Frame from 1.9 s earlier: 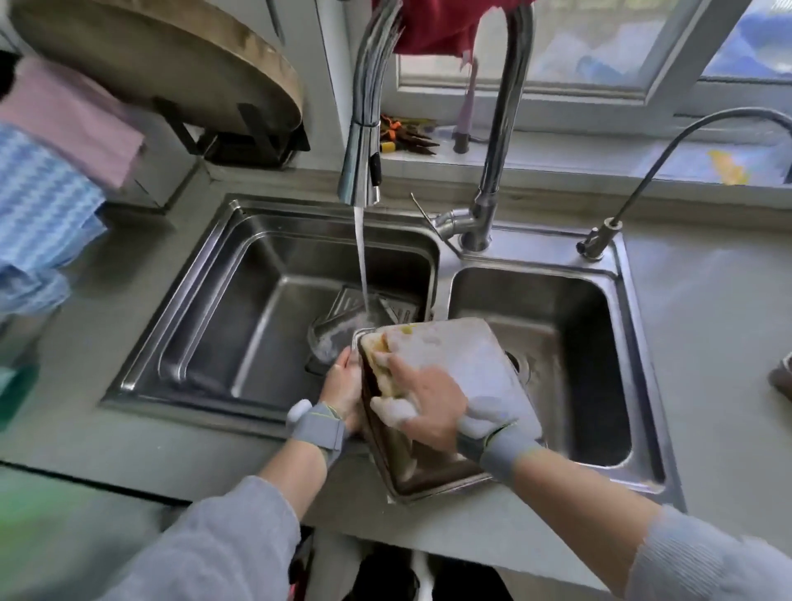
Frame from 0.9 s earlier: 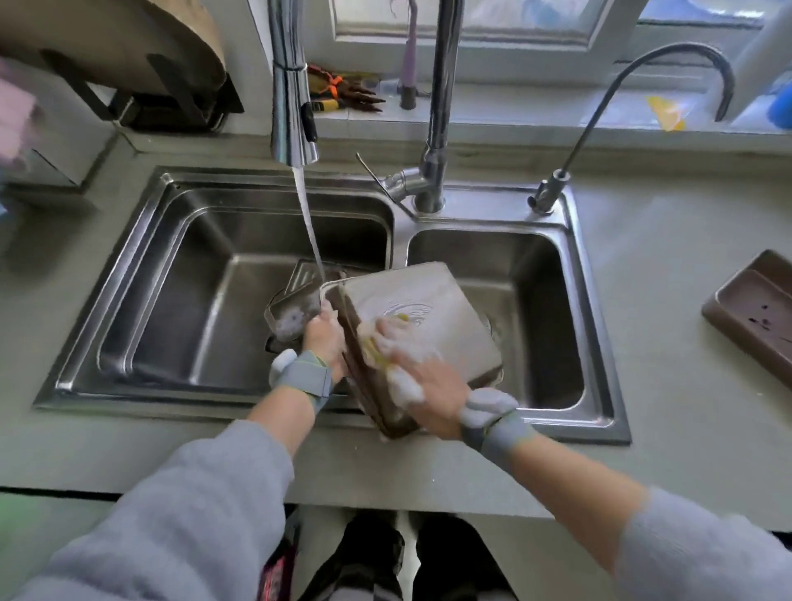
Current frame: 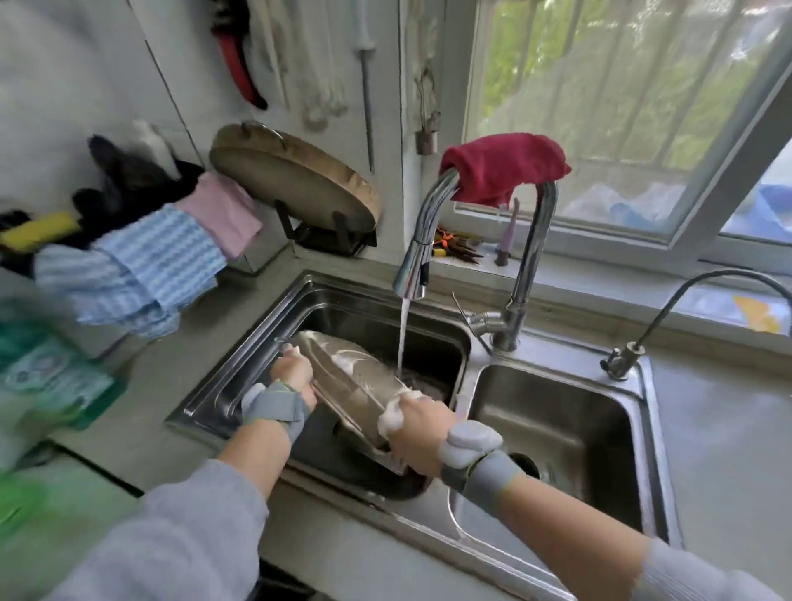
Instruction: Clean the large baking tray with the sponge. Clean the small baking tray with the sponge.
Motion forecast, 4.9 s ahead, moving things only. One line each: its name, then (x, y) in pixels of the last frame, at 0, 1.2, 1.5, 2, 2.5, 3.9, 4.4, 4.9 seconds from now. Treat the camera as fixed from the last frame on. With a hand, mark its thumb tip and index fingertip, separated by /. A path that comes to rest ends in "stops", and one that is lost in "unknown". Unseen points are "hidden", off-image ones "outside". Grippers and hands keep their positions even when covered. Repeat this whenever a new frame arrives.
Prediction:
large baking tray: (355, 394) (407, 405) (403, 405) (391, 402) (351, 380) stops
small baking tray: outside outside outside outside outside outside (638, 500) (459, 428)
yellow and green sponge: (394, 415) (404, 426) (402, 423) (398, 417) (560, 408) outside (615, 458) (467, 432)
left hand: (292, 351)/(303, 351) (351, 404)/(353, 406) (340, 401)/(342, 411) (370, 452)/(379, 442) (464, 401)/(464, 404) outside/(776, 532) (549, 442)/(543, 441) (419, 401)/(419, 398)
right hand: (392, 421)/(400, 416) (394, 429)/(397, 424) (390, 438)/(399, 432) (397, 422)/(395, 423) (547, 420)/(533, 413) outside (630, 429)/(600, 444) (471, 399)/(462, 419)

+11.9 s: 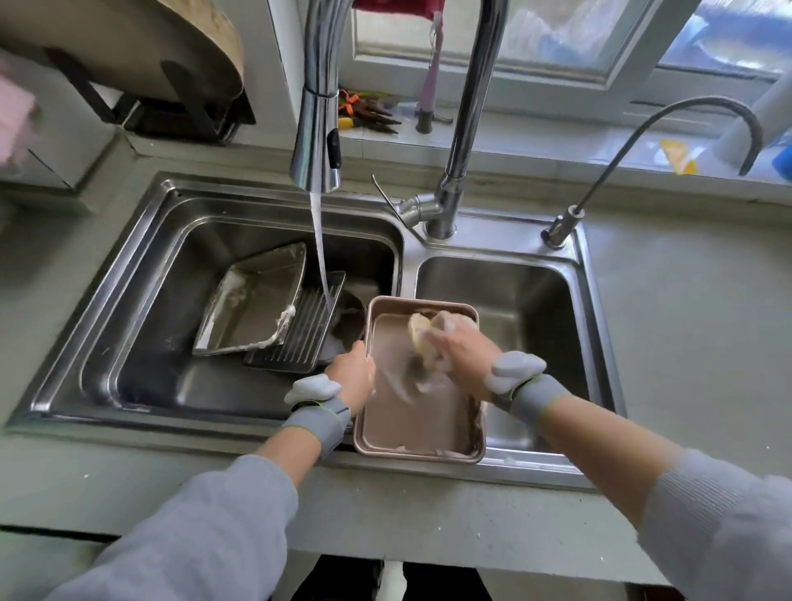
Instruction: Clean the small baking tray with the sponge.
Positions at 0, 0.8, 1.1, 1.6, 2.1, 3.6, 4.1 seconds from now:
small baking tray: (421, 380) (426, 370) (423, 379) (434, 335) (430, 315) (440, 326) (412, 339)
yellow and green sponge: (424, 337) (451, 292) (469, 314) (504, 292) (502, 321) (503, 272) (485, 320)
left hand: (368, 358)/(361, 358) (398, 315)/(393, 313) (409, 325)/(420, 317) (388, 270)/(402, 261) (359, 262)/(358, 284) (395, 267)/(408, 255) (395, 272)/(395, 266)
right hand: (430, 358)/(416, 345) (448, 295)/(461, 290) (469, 323)/(472, 310) (511, 291)/(509, 296) (501, 316)/(515, 316) (485, 275)/(504, 262) (482, 313)/(492, 308)

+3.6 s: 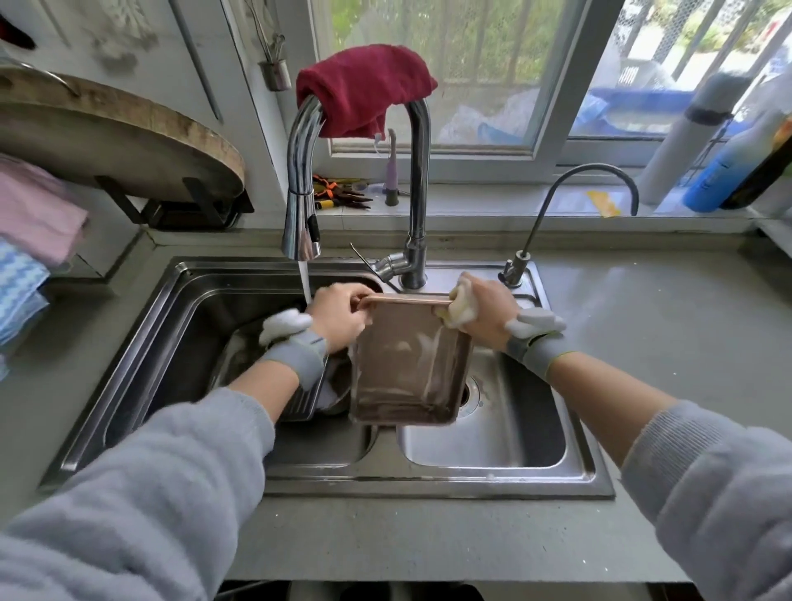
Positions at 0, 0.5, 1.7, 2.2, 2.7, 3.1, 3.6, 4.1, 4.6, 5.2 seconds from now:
small baking tray: (411, 358) (390, 372) (403, 375) (414, 377) (423, 394) (434, 380) (405, 352) (413, 341) (454, 341) (420, 377)
yellow and green sponge: (457, 309) (449, 350) (456, 333) (398, 319) (391, 382) (388, 378) (375, 373) (419, 361) (455, 295) (437, 272)
left hand: (369, 312)/(379, 303) (371, 318)/(372, 314) (350, 328)/(359, 333) (380, 318)/(384, 330) (371, 356)/(373, 357) (367, 337)/(373, 352) (346, 319)/(353, 335) (368, 341)/(375, 336) (447, 333)/(414, 352) (375, 338)/(394, 353)
right hand: (443, 313)/(456, 301) (445, 344)/(454, 340) (449, 335)/(458, 326) (398, 328)/(398, 316) (393, 387)/(391, 375) (389, 392)/(384, 378) (377, 409)/(367, 382) (427, 368)/(407, 360) (433, 297)/(462, 298) (432, 284)/(444, 272)

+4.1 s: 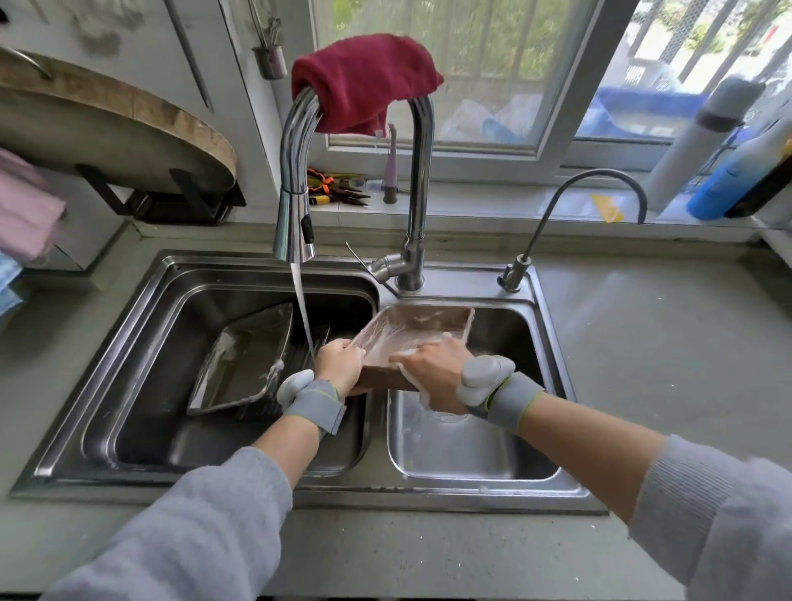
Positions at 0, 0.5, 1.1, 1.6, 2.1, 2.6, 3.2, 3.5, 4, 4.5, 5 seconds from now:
small baking tray: (408, 347) (455, 351) (417, 386) (385, 400) (387, 400) (394, 393) (420, 341) (394, 344) (383, 384) (397, 392) (389, 392)
yellow and green sponge: (415, 369) (455, 303) (436, 279) (367, 323) (417, 366) (438, 373) (434, 390) (439, 379) (415, 388) (395, 361) (383, 369)
left hand: (362, 346)/(369, 340) (445, 343)/(410, 362) (369, 344)/(389, 360) (332, 347)/(356, 390) (342, 363)/(352, 401) (349, 368)/(361, 398) (381, 332)/(390, 337) (350, 322)/(362, 341) (339, 355)/(355, 391) (354, 358)/(358, 385) (346, 355)/(355, 383)
right hand: (423, 377)/(402, 368) (431, 304)/(462, 305) (431, 291)/(444, 279) (378, 342)/(362, 335) (415, 365)/(411, 370) (433, 373)/(431, 383) (443, 377)/(436, 376) (445, 357)/(420, 367) (411, 401)/(411, 366) (396, 374)/(398, 348) (378, 386)/(374, 345)

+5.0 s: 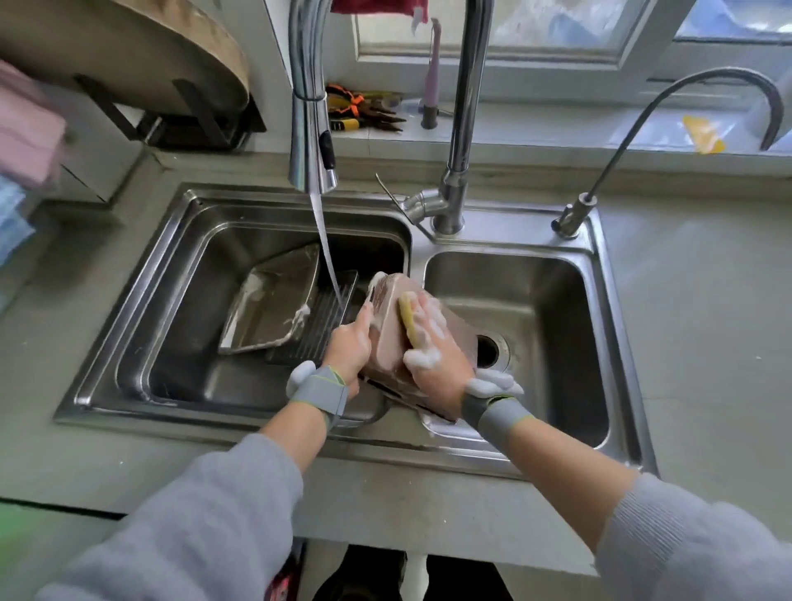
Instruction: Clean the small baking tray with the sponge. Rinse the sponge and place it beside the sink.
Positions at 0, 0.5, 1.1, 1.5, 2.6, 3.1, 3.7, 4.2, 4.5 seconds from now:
small baking tray: (418, 344) (332, 311) (331, 294) (343, 305) (319, 305) stops
yellow and green sponge: (412, 318) (404, 266) (397, 284) (395, 290) (324, 255) (345, 255) (325, 247) (323, 230) (324, 233)
left hand: (372, 302)/(381, 332) (336, 277)/(336, 278) (332, 323)/(332, 321) (318, 354)/(328, 347) (320, 219)/(338, 237) (327, 240)/(342, 242) (315, 250)/(329, 241) (274, 250)/(296, 261) (278, 254)/(291, 261)
right hand: (407, 338)/(403, 292) (418, 283)/(404, 282) (403, 298)/(393, 299) (401, 306)/(385, 300) (313, 212)/(311, 236) (336, 228)/(348, 234) (284, 246)/(314, 232) (310, 219)/(317, 218) (300, 228)/(324, 216)

